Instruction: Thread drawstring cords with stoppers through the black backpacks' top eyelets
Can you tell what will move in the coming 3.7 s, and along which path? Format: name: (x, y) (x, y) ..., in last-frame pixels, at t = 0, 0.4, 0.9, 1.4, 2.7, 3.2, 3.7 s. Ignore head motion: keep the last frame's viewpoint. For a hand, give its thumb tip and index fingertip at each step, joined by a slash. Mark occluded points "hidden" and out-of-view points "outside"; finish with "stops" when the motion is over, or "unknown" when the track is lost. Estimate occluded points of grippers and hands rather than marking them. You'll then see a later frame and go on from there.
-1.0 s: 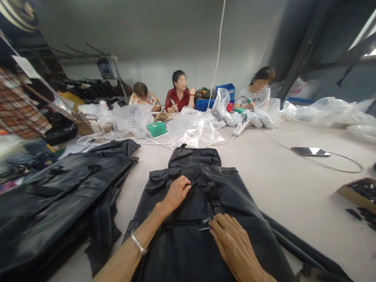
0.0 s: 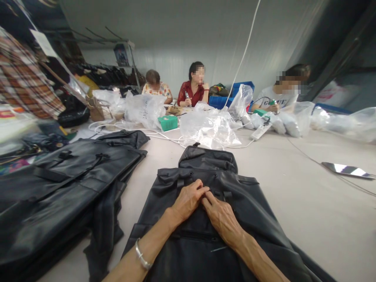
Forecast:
black drawstring cord: (203, 192) (209, 190) (208, 182) (213, 193) (205, 216) (203, 210) (204, 211)
left hand: (203, 194)/(211, 190) (206, 191)/(209, 193) (207, 175)/(211, 171) (215, 183)/(215, 177) (208, 228)/(203, 245) (210, 199)/(203, 210) (209, 192)/(203, 203)
right hand: (207, 204)/(200, 199) (216, 192)/(211, 189) (211, 174)/(209, 177) (205, 207)/(205, 206) (201, 207)/(202, 216) (202, 209)/(207, 219) (203, 219)/(207, 229)

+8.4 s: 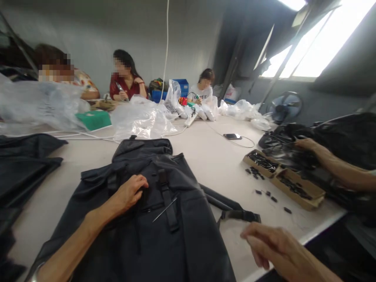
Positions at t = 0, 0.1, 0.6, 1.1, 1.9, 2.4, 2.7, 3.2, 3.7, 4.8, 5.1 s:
black drawstring cord: (148, 188) (149, 188) (142, 180) (138, 183) (135, 184) (135, 185) (137, 185) (138, 188) (131, 179) (136, 180) (137, 182)
small black cord end cap: hidden hidden hidden (138, 174) (139, 172) (139, 170) (140, 172) (138, 172) (124, 167) (138, 171) (139, 173)
left hand: (141, 191)/(149, 189) (138, 193)/(148, 190) (138, 180)/(143, 178) (134, 167)/(138, 174) (135, 165)/(138, 175) (136, 166)/(140, 175) (140, 174)/(144, 173) (140, 172)/(143, 174) (123, 165)/(128, 168) (137, 172)/(140, 180) (137, 175)/(141, 179)
right hand: (245, 227)/(244, 229) (227, 212)/(223, 212) (155, 171)/(153, 172) (141, 172)/(141, 175) (138, 174)/(138, 172) (138, 170)/(140, 175) (138, 171)/(141, 176) (139, 168)/(141, 172) (150, 193)/(142, 195) (142, 169)/(140, 170) (142, 170)/(140, 173)

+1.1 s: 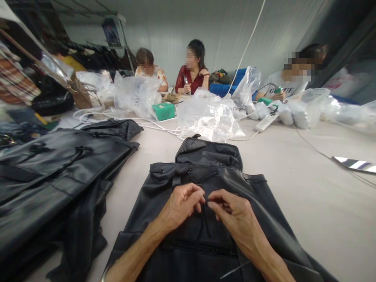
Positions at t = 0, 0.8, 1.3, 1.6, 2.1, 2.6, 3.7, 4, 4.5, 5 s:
black drawstring cord: (204, 213) (205, 219) (207, 223) (209, 223) (207, 224) (198, 205) (203, 207) (202, 210) (202, 213) (202, 214)
small black cord end cap: (207, 200) (210, 200) (212, 199) (213, 201) (208, 198) (191, 183) (207, 195) (206, 197) stops
left hand: (202, 188)/(203, 195) (208, 191)/(207, 202) (210, 192)/(210, 204) (217, 210)/(215, 203) (212, 202)/(212, 201) (192, 182)/(193, 184) (206, 197)/(206, 207) (204, 199)/(207, 205) (205, 203)/(212, 200) (205, 203)/(210, 194)
right hand: (212, 200)/(209, 202) (209, 203)/(208, 198) (212, 200)/(212, 206) (213, 203)/(213, 208) (212, 195)/(211, 199) (213, 226)/(204, 226) (213, 194)/(210, 196) (212, 196)/(209, 199) (212, 200)/(209, 205) (210, 199)/(208, 202)

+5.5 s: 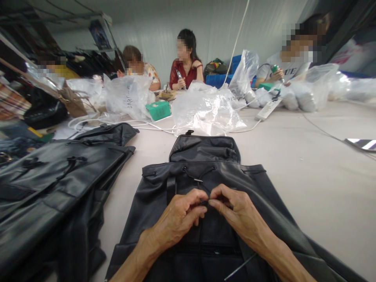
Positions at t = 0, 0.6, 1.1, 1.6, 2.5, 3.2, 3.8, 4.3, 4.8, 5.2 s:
black drawstring cord: (201, 221) (200, 226) (202, 228) (201, 221) (204, 224) (206, 223) (205, 223) (204, 231) (205, 230) (202, 220)
metal threading needle: (240, 267) (240, 267) (225, 250) (214, 204) (213, 209) (211, 209) (209, 207) (211, 215) (211, 212) (203, 196)
small black cord end cap: (205, 202) (204, 204) (203, 202) (205, 204) (204, 206) (205, 207) (203, 206) (206, 214) (206, 211) (197, 192)
left hand: (205, 208)/(209, 203) (205, 206)/(206, 202) (205, 205)/(204, 200) (204, 209)/(208, 206) (205, 211)/(208, 206) (205, 210)/(208, 207) (204, 210)/(208, 207) (209, 216)/(213, 216) (211, 212)/(209, 216) (197, 189)/(203, 191)
right hand: (211, 200)/(212, 203) (218, 202)/(214, 193) (233, 244)/(232, 253) (218, 205)/(206, 201) (217, 209)/(207, 206) (215, 209)/(205, 206) (214, 208)/(210, 208) (220, 217)/(217, 219) (218, 213)/(211, 209) (206, 197)/(203, 191)

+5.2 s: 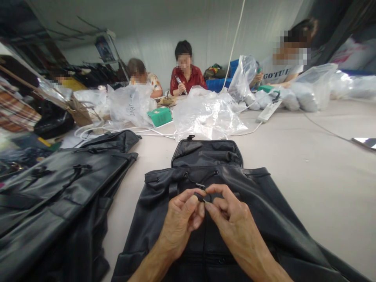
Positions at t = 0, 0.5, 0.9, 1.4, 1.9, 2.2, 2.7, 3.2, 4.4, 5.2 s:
black drawstring cord: (205, 227) (205, 233) (202, 233) (203, 233) (200, 232) (201, 232) (202, 231) (200, 237) (199, 190) (200, 195)
left hand: (198, 194)/(205, 196) (202, 197)/(209, 203) (198, 194)/(207, 197) (196, 191)/(203, 199) (194, 189)/(200, 196) (196, 191)/(204, 199) (196, 191)/(205, 198) (196, 192)/(206, 201) (197, 194)/(207, 204) (203, 200)/(214, 211)
right hand: (208, 202)/(205, 196) (207, 204)/(204, 197) (204, 201)/(204, 191) (205, 207)/(203, 201) (205, 206)/(201, 209) (205, 208)/(203, 213) (209, 207)/(202, 191) (203, 204)/(198, 194) (210, 215)/(197, 201) (212, 211)/(209, 204)

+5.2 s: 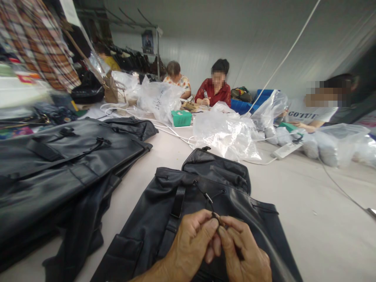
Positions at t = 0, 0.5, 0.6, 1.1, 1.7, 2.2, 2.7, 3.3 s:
black drawstring cord: (213, 210) (212, 210) (211, 209) (201, 211) (197, 206) (205, 220) (203, 242) (199, 243)
metal threading needle: (220, 226) (221, 224) (221, 224) (212, 220) (224, 217) (221, 225) (220, 254) (217, 218)
dark cord stopper: (209, 198) (209, 198) (209, 198) (209, 198) (209, 198) (209, 198) (209, 198) (208, 210)
left hand: (217, 217)/(222, 230) (221, 220)/(224, 235) (221, 221)/(224, 235) (195, 192)/(196, 214) (180, 177)/(175, 192) (208, 215)/(203, 232) (211, 281)/outside outside

